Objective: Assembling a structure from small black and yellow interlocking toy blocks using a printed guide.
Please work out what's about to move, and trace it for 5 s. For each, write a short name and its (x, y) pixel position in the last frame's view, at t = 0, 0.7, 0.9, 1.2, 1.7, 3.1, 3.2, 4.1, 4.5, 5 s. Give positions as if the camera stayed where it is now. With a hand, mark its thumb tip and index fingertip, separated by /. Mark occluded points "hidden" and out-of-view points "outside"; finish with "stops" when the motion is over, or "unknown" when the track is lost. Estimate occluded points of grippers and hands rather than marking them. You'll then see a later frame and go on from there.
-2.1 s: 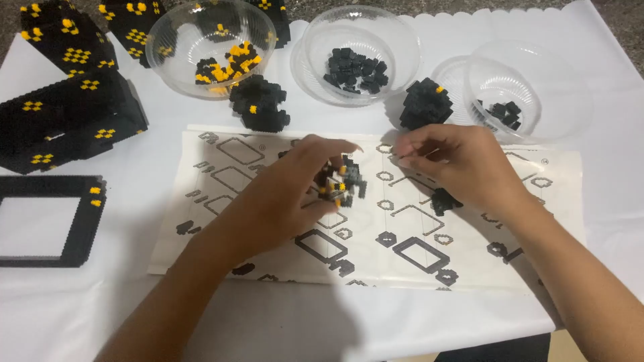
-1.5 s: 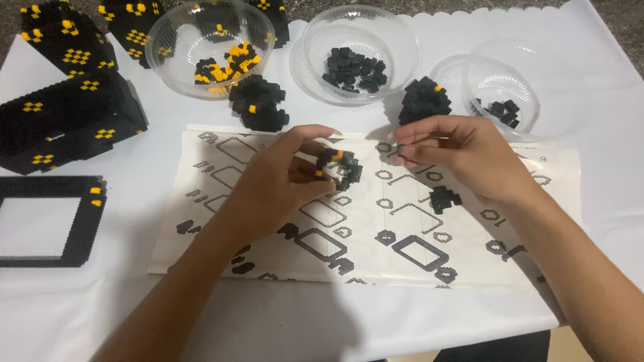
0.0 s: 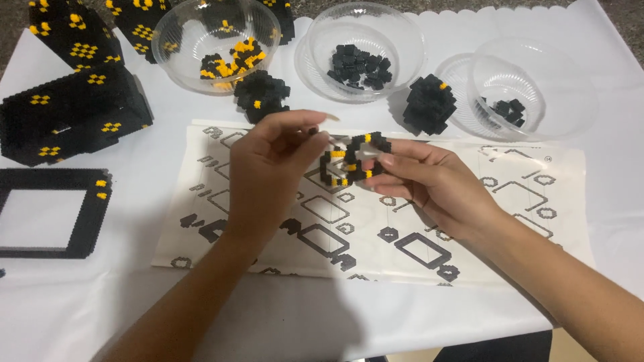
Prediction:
black block ring with small yellow spots: (368, 155) (358, 150) (358, 148) (359, 145) (363, 142) (364, 144) (363, 144) (363, 144) stops
left hand: (324, 138)/(322, 120) (367, 168)/(369, 152) (364, 167)/(364, 155) (368, 169)/(365, 155) (368, 165)/(367, 153) (376, 169)/(364, 160) (374, 169)/(363, 162) (370, 172)/(371, 169) (370, 171)/(368, 175) (369, 171)/(361, 183)
right hand: (385, 161)/(369, 149) (385, 167)/(369, 153) (385, 161)/(378, 173) (389, 160)/(376, 154) (392, 159)/(377, 156) (390, 159)/(375, 157) (390, 159)/(373, 157) (391, 160)/(380, 163) (391, 161)/(379, 163) (387, 165)/(375, 160)

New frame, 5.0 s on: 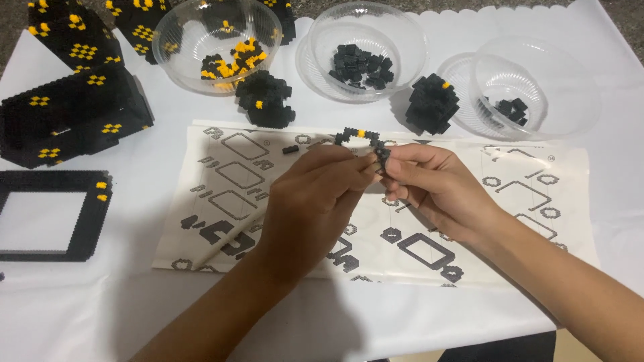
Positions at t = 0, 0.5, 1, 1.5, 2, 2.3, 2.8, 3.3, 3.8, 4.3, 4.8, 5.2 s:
black block ring with small yellow spots: (361, 150) (377, 143) (366, 142) (368, 145) (357, 182) (340, 213) (343, 213) (344, 213) (345, 212) (341, 215) stops
small white plastic mallet: (234, 232) (234, 232) (234, 232) (234, 232) (260, 216) (275, 207) (310, 218) (348, 229) (339, 215) (326, 211) (296, 204) (299, 244)
left hand: (371, 173)/(363, 185) (380, 172)/(364, 127) (368, 173)/(358, 133) (372, 176)/(364, 140) (347, 179)/(356, 161) (283, 220)/(273, 186) (269, 244)/(279, 211) (318, 270)/(334, 223) (309, 250)/(328, 204) (293, 252)/(306, 209) (268, 266)/(280, 215) (270, 294)/(283, 247)
right hand: (389, 166)/(377, 162) (402, 156)/(394, 155) (401, 158)/(381, 143) (395, 172)/(390, 143) (380, 204)/(357, 158) (372, 215)/(369, 203) (362, 228)/(352, 190) (363, 230)/(351, 187) (365, 232)/(356, 190) (368, 228)/(350, 179) stops

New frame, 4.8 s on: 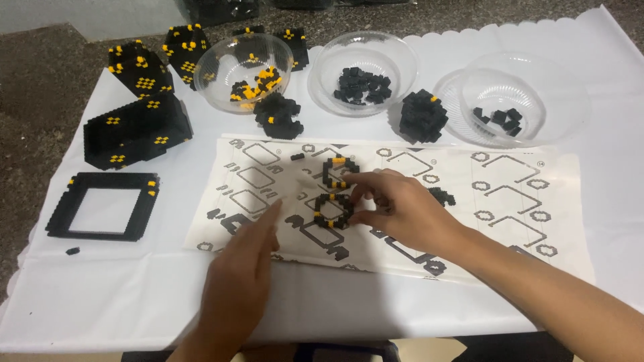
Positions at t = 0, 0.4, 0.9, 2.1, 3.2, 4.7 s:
black block ring with small yellow spots: (333, 211) (334, 211) (334, 211) (334, 210) (374, 164) (399, 119)
black block ring with wide yellow stripe: (340, 172) (340, 172) (340, 172) (340, 172) (342, 175) (321, 177)
small white plastic mallet: (292, 196) (295, 229) (293, 230) (270, 189) hidden hidden
left hand: (270, 246)/(280, 205) (271, 270)/(282, 231) (265, 271)/(284, 227) (238, 222)/(258, 191) (330, 192)/(338, 142) (320, 159)/(321, 151)
right hand: (352, 221)/(342, 180) (354, 221)/(343, 181) (354, 221)/(343, 181) (358, 219)/(342, 179) (391, 166)/(389, 130) (422, 128)/(414, 105)

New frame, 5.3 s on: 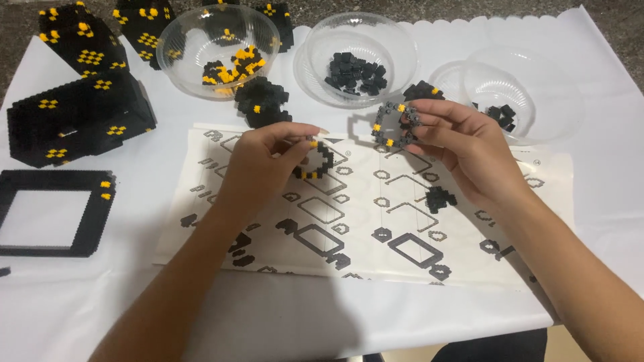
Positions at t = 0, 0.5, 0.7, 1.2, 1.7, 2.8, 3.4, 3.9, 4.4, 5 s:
black block ring with small yellow spots: (395, 127) (395, 126) (391, 130) (367, 158) (334, 182) hidden hidden (262, 182) stops
black block ring with wide yellow stripe: (313, 160) (311, 157) (313, 158) (272, 148) (253, 176) (215, 177) stops
small stepped black block cluster: (440, 198) (440, 198) (440, 198) (440, 198) hidden (419, 183) (407, 174) (397, 152) (368, 163) (367, 162)
tiny narrow black brick: (287, 153) (287, 153) (287, 153) (287, 153) (287, 153) (303, 154) hidden hidden hidden hidden
left hand: (308, 145)/(314, 132) (303, 147)/(306, 124) (303, 150)/(310, 130) (268, 134)/(274, 117) (260, 171)/(263, 148) (292, 161)/(314, 144) (326, 177)/(339, 160) (361, 173)/(364, 133) (357, 165)/(362, 142) (353, 169)/(359, 134)
right hand: (422, 133)/(412, 107) (424, 132)/(412, 109) (418, 137)/(407, 110) (393, 167)/(382, 134) (360, 192)/(346, 169) (427, 198)/(411, 181) (416, 187)/(405, 162) (408, 173)/(380, 134) (384, 172)/(373, 159) (384, 167)/(369, 156)

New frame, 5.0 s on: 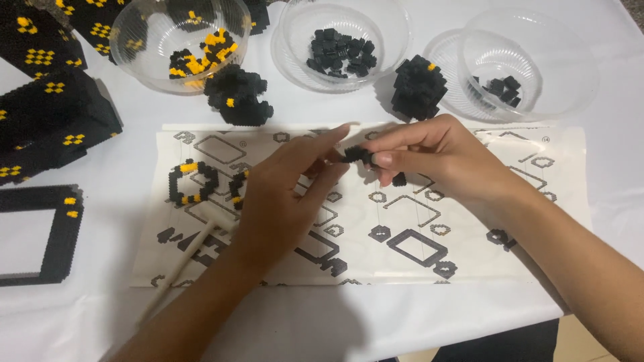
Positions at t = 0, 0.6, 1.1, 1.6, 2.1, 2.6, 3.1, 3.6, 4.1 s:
left hand: (341, 167)/(345, 127) (354, 182)/(357, 140) (358, 183)/(356, 146) (357, 186)/(357, 145) (356, 187)/(356, 141) (336, 164)/(331, 129) (341, 168)/(337, 125) (348, 174)/(343, 124) (340, 165)/(345, 127)
right hand: (377, 160)/(360, 149) (378, 146)/(357, 133) (376, 148)/(357, 136) (374, 150)/(357, 140) (377, 150)/(359, 140) (367, 182)/(346, 144) (373, 177)/(352, 131) (366, 178)/(349, 134) (375, 176)/(345, 138)

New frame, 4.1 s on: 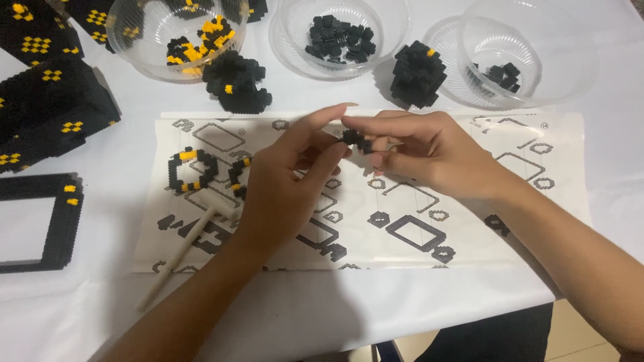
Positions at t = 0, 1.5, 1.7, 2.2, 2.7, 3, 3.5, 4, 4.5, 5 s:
small stepped black block cluster: (356, 140) (352, 147) (347, 152) (356, 143) (358, 137) (357, 138) (359, 139) (362, 135) (398, 84) (391, 93)
small square black block piece: (397, 166) (397, 166) (397, 166) (397, 166) (397, 166) (397, 166) (397, 166) (397, 166) (397, 166) (376, 153)
left hand: (341, 149)/(345, 110) (332, 144)/(333, 112) (335, 141)/(337, 117) (340, 151)/(340, 138) (339, 152)/(334, 130) (339, 150)/(331, 128) (340, 152)/(333, 131) (344, 148)/(338, 129) (354, 164)/(366, 134) (346, 156)/(357, 132)
right hand: (375, 160)/(345, 123) (367, 152)/(367, 154) (357, 173)/(356, 174) (372, 136)/(351, 126) (374, 143)/(352, 117) (374, 147)/(351, 123) (377, 146)/(357, 123) (378, 145)/(361, 117) (412, 89)/(403, 72) (405, 101)/(398, 84)

